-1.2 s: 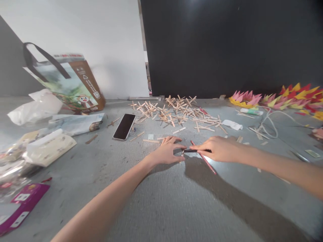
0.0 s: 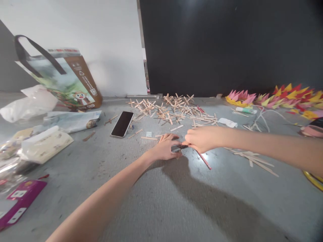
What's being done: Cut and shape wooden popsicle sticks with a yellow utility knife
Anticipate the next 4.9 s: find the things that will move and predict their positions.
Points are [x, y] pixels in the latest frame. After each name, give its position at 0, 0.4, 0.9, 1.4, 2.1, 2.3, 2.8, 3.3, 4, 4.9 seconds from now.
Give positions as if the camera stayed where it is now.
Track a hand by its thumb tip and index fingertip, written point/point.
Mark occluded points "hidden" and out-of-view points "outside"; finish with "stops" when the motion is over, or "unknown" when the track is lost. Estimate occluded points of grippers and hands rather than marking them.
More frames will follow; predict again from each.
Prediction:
yellow and black utility knife: [185, 146] [186, 146] [189, 146] [183, 148] [182, 147] [181, 147] [186, 146] [194, 149] stops
right hand: [193, 145]/[192, 149] [194, 146]/[188, 148] [197, 148]/[186, 147] [192, 149]/[190, 152] [188, 146]/[191, 148] [184, 146]/[189, 146] [190, 147]/[192, 149] [192, 152]/[199, 158] [194, 153]/[199, 159] [193, 154]/[198, 157]

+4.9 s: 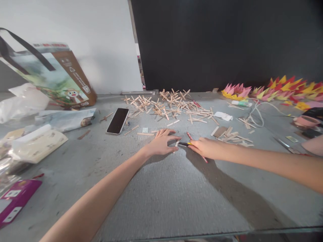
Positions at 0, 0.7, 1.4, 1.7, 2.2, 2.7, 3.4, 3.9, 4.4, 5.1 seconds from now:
yellow and black utility knife: [189, 145] [190, 144] [189, 144] [190, 147] [195, 125] [182, 132] [188, 125] [188, 134] [188, 136] [184, 138]
short wooden popsicle stick: [177, 143] [177, 143] [177, 142] [178, 143] [175, 141] [175, 140] [171, 129] [176, 141] stops
left hand: [179, 149]/[182, 139] [179, 149]/[181, 139] [179, 149]/[182, 137] [179, 150]/[182, 139] [177, 149]/[178, 136] [176, 148]/[176, 139] [175, 135]/[171, 124] [179, 147]/[179, 137] stops
right hand: [189, 148]/[194, 151] [189, 147]/[194, 151] [189, 148]/[194, 151] [191, 149]/[194, 152] [193, 128]/[192, 130] [183, 135]/[177, 128] [189, 128]/[182, 122] [188, 133]/[185, 137] [188, 135]/[187, 141] [189, 137]/[188, 141]

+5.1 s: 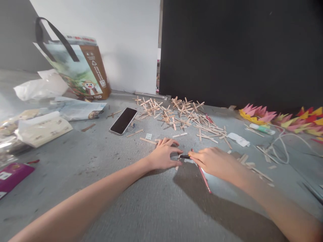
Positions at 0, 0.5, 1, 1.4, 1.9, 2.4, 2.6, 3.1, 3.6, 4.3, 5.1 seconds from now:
yellow and black utility knife: [189, 157] [183, 154] [181, 154] [182, 155] [181, 155] [180, 155] [180, 156] [181, 155] [180, 156] [200, 147] [194, 153]
left hand: [182, 166]/[184, 155] [183, 169]/[182, 157] [182, 168]/[181, 155] [183, 169]/[181, 157] [182, 169]/[181, 155] [182, 168]/[181, 156] [182, 168]/[181, 156] [182, 168]/[181, 155] [181, 168]/[182, 155] [176, 153]/[180, 154] [180, 161]/[183, 156]
right hand: [196, 157]/[193, 161] [194, 154]/[193, 157] [189, 157]/[186, 154] [196, 158]/[188, 158] [189, 154]/[185, 159] [187, 155]/[185, 158] [188, 154]/[187, 159] [186, 154]/[185, 156] [186, 156]/[184, 157] [204, 149]/[195, 149] [198, 157]/[188, 157]

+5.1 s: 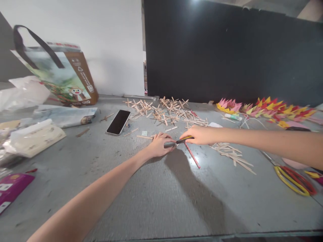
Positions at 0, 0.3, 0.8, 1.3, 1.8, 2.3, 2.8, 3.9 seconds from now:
yellow and black utility knife: [184, 139] [185, 140] [184, 140] [183, 141] [179, 141] [181, 141] [181, 141] [177, 142]

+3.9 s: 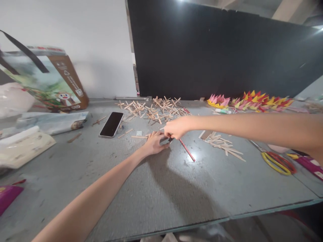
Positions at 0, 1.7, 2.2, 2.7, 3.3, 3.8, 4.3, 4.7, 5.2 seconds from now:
yellow and black utility knife: [171, 138] [186, 136] [186, 137] [188, 137] [188, 137] [185, 140] [184, 142] stops
short wooden popsicle stick: hidden [172, 137] [172, 137] [172, 137] [171, 141] [168, 130] [167, 131] [168, 131] [169, 133]
right hand: [177, 137]/[174, 141] [188, 138]/[182, 135] [187, 138]/[181, 136] [188, 138]/[183, 134] [189, 140]/[184, 135] [186, 144]/[179, 135] [185, 145]/[178, 136] [186, 147]/[178, 137] [187, 149]/[178, 139]

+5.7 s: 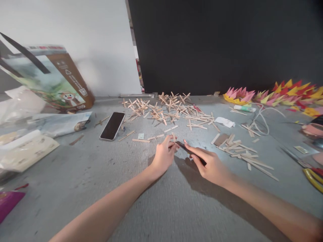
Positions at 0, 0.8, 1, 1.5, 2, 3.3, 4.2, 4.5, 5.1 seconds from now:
yellow and black utility knife: [191, 153] [195, 147] [195, 148] [189, 152] [197, 148] [187, 144] stops
short wooden popsicle stick: [174, 138] [175, 139] [175, 139] [174, 139] [176, 139] [166, 135] stops
left hand: [176, 145]/[177, 142] [180, 145]/[178, 142] [178, 145]/[177, 142] [176, 147]/[177, 142] [183, 146]/[179, 142] [172, 139]/[169, 142] stops
right hand: [194, 157]/[185, 145] [195, 150]/[187, 143] [195, 150]/[187, 143] [195, 158]/[184, 147] [197, 151]/[188, 144] [187, 146]/[181, 141] stops

